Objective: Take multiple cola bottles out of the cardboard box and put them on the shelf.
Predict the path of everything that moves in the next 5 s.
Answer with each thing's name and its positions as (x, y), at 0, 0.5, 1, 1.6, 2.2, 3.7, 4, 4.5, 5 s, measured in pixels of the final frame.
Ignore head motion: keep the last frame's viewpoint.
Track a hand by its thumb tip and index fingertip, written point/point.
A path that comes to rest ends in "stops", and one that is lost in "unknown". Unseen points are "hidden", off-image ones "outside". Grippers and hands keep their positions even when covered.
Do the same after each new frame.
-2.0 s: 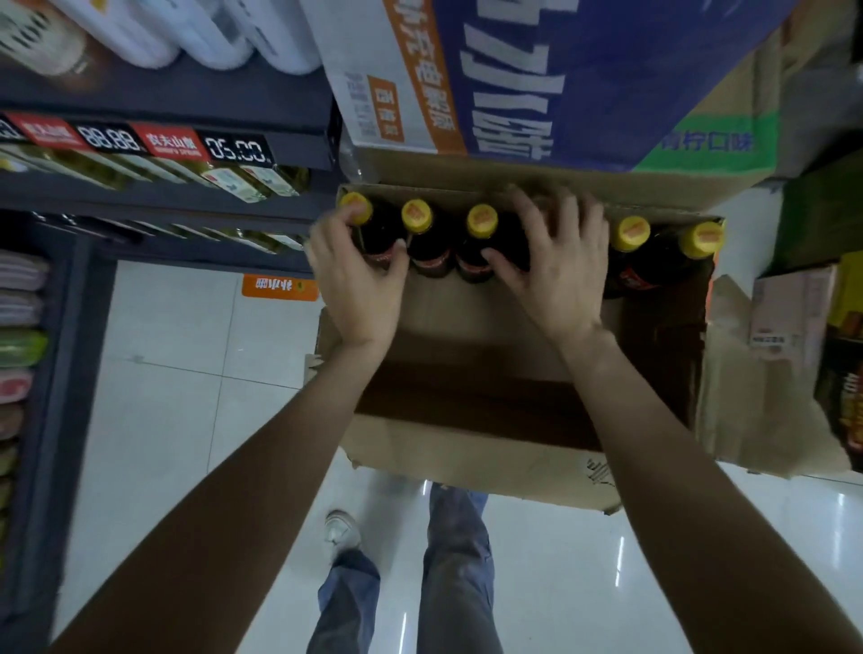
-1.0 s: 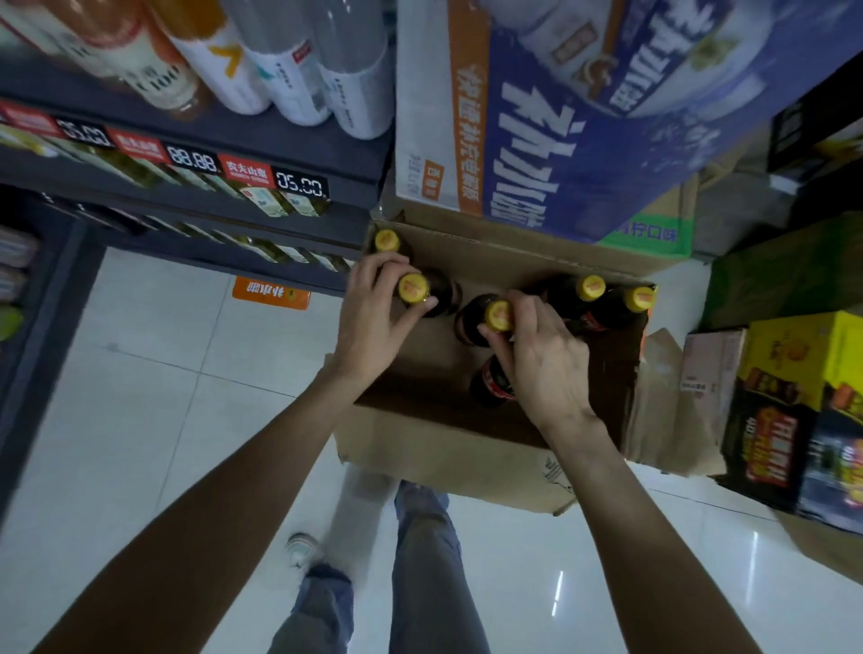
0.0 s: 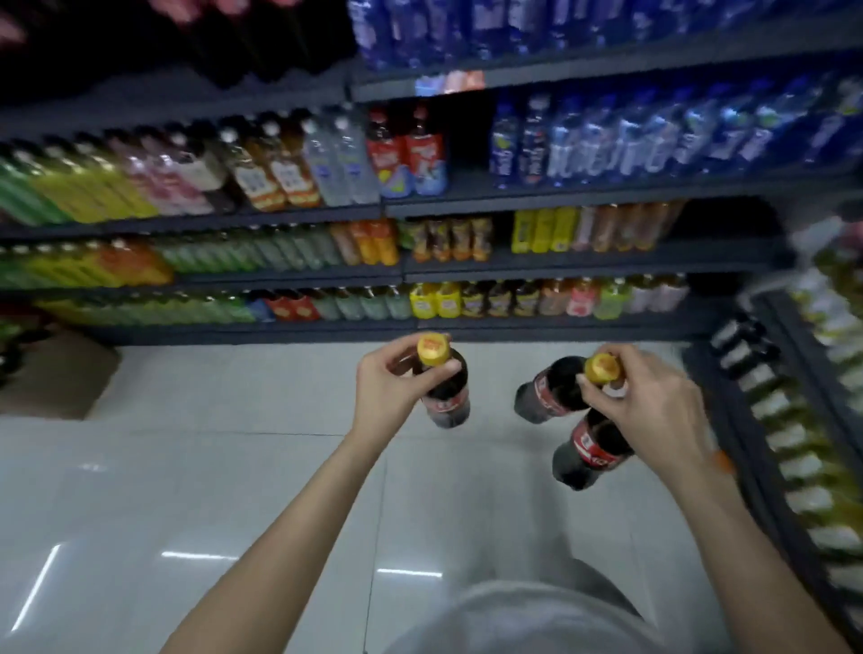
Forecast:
yellow-capped cola bottle: (442, 387) (161, 171) (71, 27) (86, 3) (107, 11) (96, 19) (95, 16) (100, 17) (145, 10)
yellow-capped cola bottle: (556, 388) (264, 171) outside outside outside outside outside (97, 0) outside
yellow-capped cola bottle: (593, 448) (319, 199) (169, 36) (114, 18) (120, 24) hidden hidden hidden hidden
left hand: (455, 363)/(443, 340) (143, 131)/(136, 122) outside (108, 3)/outside (137, 23)/outside (120, 40)/(105, 18) (118, 38)/(104, 14) (122, 38)/(105, 12) (169, 42)/(145, 14)
right hand: (585, 383)/(606, 363) (262, 137)/(279, 128) outside outside outside outside outside (121, 21)/outside (146, 46)/outside

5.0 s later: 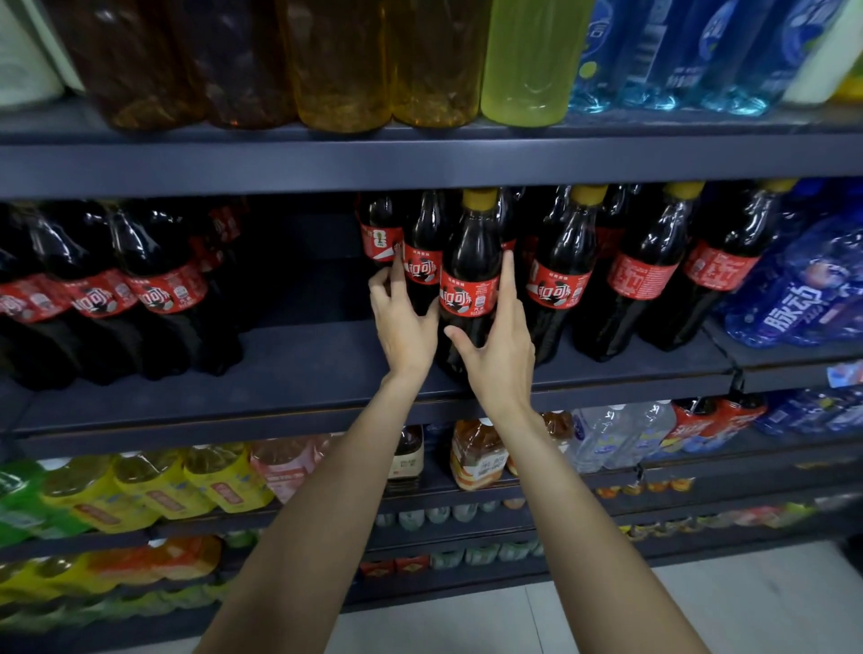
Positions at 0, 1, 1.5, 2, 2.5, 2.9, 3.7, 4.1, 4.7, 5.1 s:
left hand: (438, 298)/(402, 257) (575, 457)/(580, 442) outside outside unknown
right hand: (450, 326)/(514, 254) (678, 519)/(672, 477) outside unknown

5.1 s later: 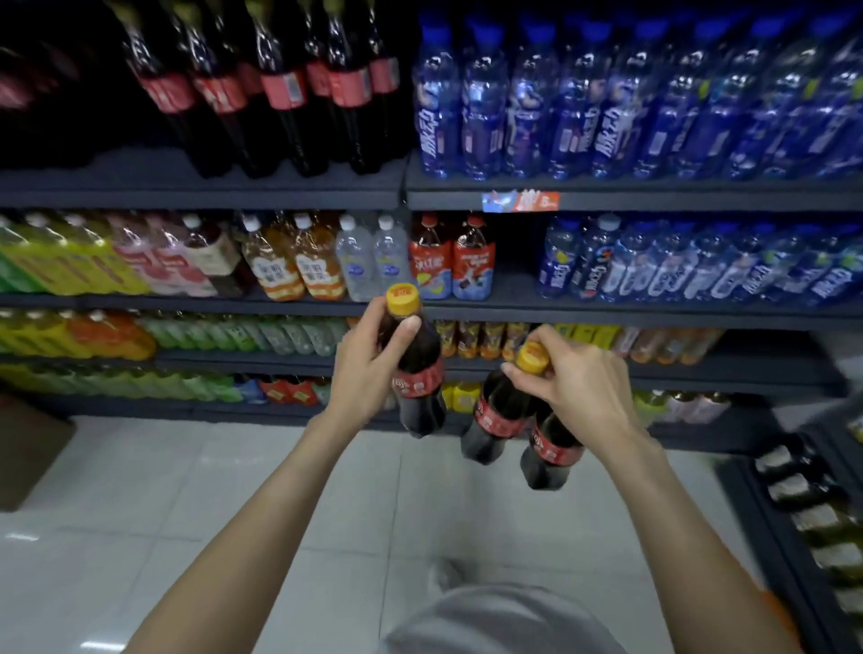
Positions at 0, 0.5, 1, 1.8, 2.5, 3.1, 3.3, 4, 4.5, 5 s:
yellow-capped cola bottle: (417, 367) (291, 117) (299, 86) (310, 100) stops
yellow-capped cola bottle: (500, 410) (376, 219) (330, 189) (279, 181) (71, 102) (95, 94) (106, 93) (100, 90) stops
yellow-capped cola bottle: (553, 446) (381, 225) (315, 195) (244, 167) outside outside outside (59, 97) (68, 87) (84, 87)
left hand: (414, 314)/(414, 311) (271, 59)/(280, 56) (304, 47)/(288, 27) (292, 199)/(294, 150) (76, 110)/(61, 74) (115, 123)/(73, 66) (119, 119)/(89, 74) (117, 137)/(108, 84) (118, 132)/(95, 83) (128, 129)/(88, 91)
right hand: (503, 365)/(535, 351) (373, 167)/(409, 168) (327, 142)/(357, 142) (240, 118)/(291, 120) (43, 26)/(63, 62) (13, 1)/(35, 30) (16, 1)/(38, 34) (110, 151)/(93, 85) (118, 137)/(119, 77) (124, 135)/(137, 82)

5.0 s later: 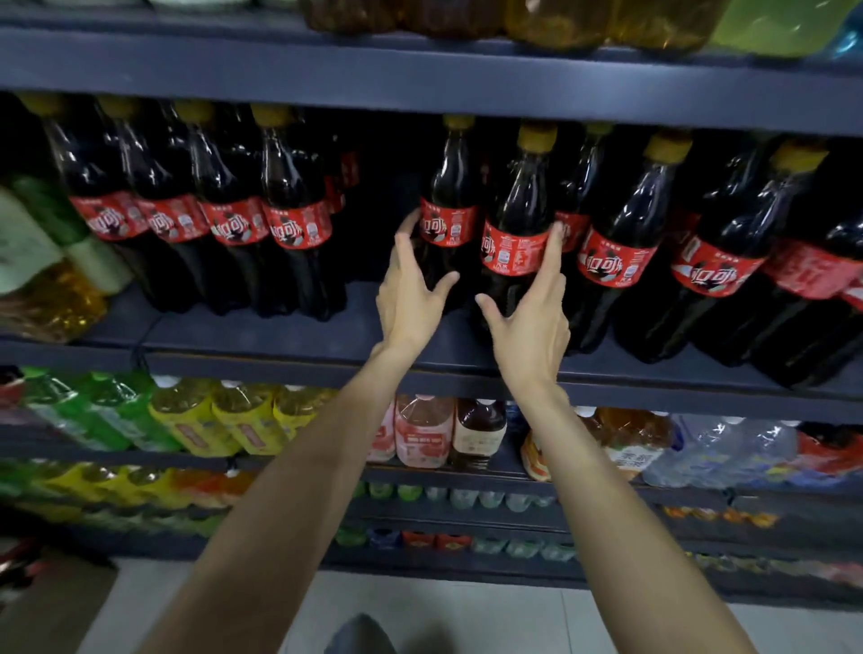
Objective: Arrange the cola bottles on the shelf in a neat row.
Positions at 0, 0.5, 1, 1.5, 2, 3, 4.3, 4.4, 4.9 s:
yellow-capped cola bottle: (574, 227) (574, 227) (574, 227) (574, 227) (574, 227) (574, 227) (378, 195) (377, 197) hidden
yellow-capped cola bottle: (616, 253) (616, 253) (616, 253) (616, 253) (616, 253) (616, 253) (471, 231) (469, 231) (373, 226)
yellow-capped cola bottle: (448, 220) (397, 168) (398, 153) hidden hidden hidden hidden hidden hidden
yellow-capped cola bottle: (514, 243) (458, 215) (448, 210) (397, 183) (388, 175) (399, 176) hidden hidden hidden
left hand: (455, 273)/(412, 215) (405, 212)/(366, 166) (406, 212)/(380, 161) (340, 255)/(324, 213) (331, 259)/(293, 202) (546, 284)/(514, 227) (403, 246)/(350, 208) (398, 258)/(349, 212) (322, 271)/(265, 215)
right hand: (481, 294)/(562, 228) (439, 260)/(495, 206) (446, 268)/(490, 199) (400, 241)/(430, 167) (394, 230)/(418, 162) (588, 305)/(658, 269) (448, 282)/(505, 217) (446, 282)/(500, 215) (361, 277)/(401, 221)

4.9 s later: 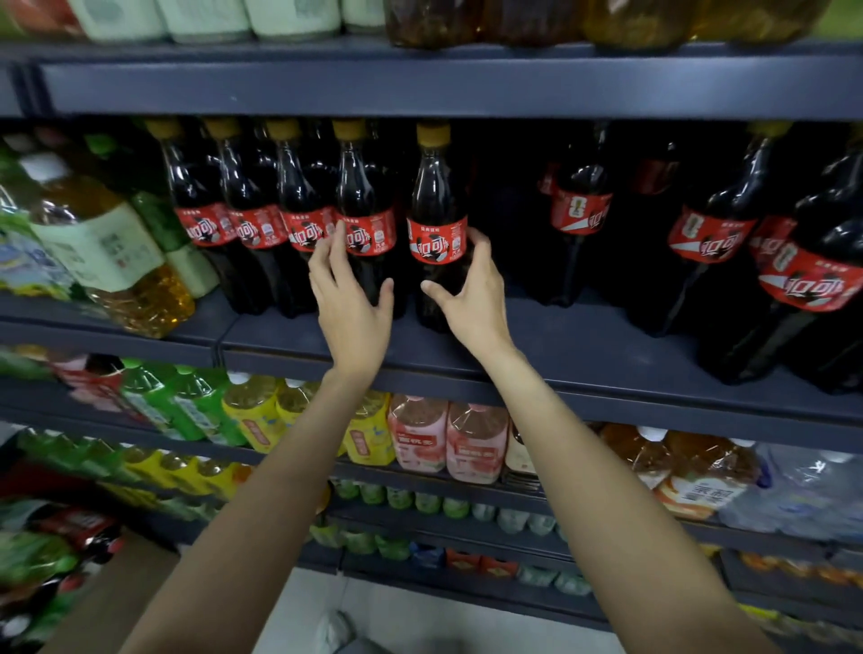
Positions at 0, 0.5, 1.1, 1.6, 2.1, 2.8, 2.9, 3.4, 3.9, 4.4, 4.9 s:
yellow-capped cola bottle: (709, 232) (709, 232) (709, 232) (711, 231) (602, 223) (573, 200) (573, 199) (542, 198) (496, 185) stops
yellow-capped cola bottle: (580, 210) (580, 210) (580, 210) (566, 211) (514, 188) (503, 164) (501, 163) (508, 173) hidden hidden hidden
yellow-capped cola bottle: (654, 175) (654, 175) (654, 175) (654, 175) (654, 175) (654, 175) (654, 175) (654, 175) (654, 175) (562, 177) (517, 214)
left hand: (386, 278)/(338, 224) (379, 280)/(343, 221) (572, 276)/(547, 233) (577, 257)/(534, 199) (519, 225)/(483, 182) (499, 235)/(500, 178) (500, 235)/(509, 180) (519, 262)/(523, 228) (432, 272)/(384, 211) (441, 278)/(390, 219) (439, 278)/(392, 220)
right hand: (422, 284)/(463, 230) (411, 281)/(455, 228) (636, 294)/(646, 265) (646, 284)/(741, 234) (573, 278)/(642, 211) (552, 253)/(607, 184) (551, 252)/(608, 183) (522, 248)/(569, 194) (468, 233)/(523, 196) (526, 227)/(584, 184) (501, 273)/(533, 214)

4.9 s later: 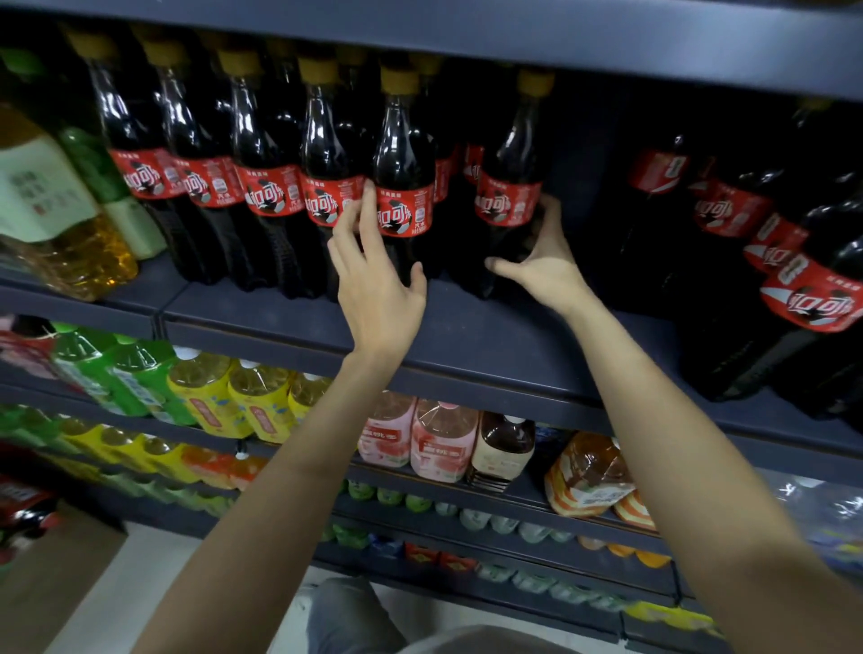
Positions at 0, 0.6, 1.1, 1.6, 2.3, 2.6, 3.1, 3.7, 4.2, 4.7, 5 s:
yellow-capped cola bottle: outside outside outside outside outside (751, 301) (600, 215) (548, 156) stops
yellow-capped cola bottle: (507, 197) (481, 188) (483, 186) (483, 186) (483, 186) (483, 186) hidden hidden hidden hidden hidden
yellow-capped cola bottle: (813, 290) (813, 290) (813, 290) (813, 289) (685, 279) (530, 237) (479, 221) (471, 212) stops
left hand: (414, 260)/(365, 189) (413, 259)/(363, 192) (477, 274)/(458, 226) (815, 353)/(762, 262) (692, 342)/(635, 253) (547, 286)/(489, 217) (497, 274)/(437, 204) (474, 289)/(458, 198) (497, 279)/(503, 227) (660, 272)/(647, 214) (698, 275)/(673, 193)
right hand: (484, 261)/(524, 201) (458, 245)/(511, 190) (543, 294)/(556, 256) outside outside (686, 361)/(772, 302) (563, 260)/(631, 213) (526, 198)/(569, 167) (553, 222)/(587, 179) (741, 274)/(843, 260) (729, 276)/(837, 254)

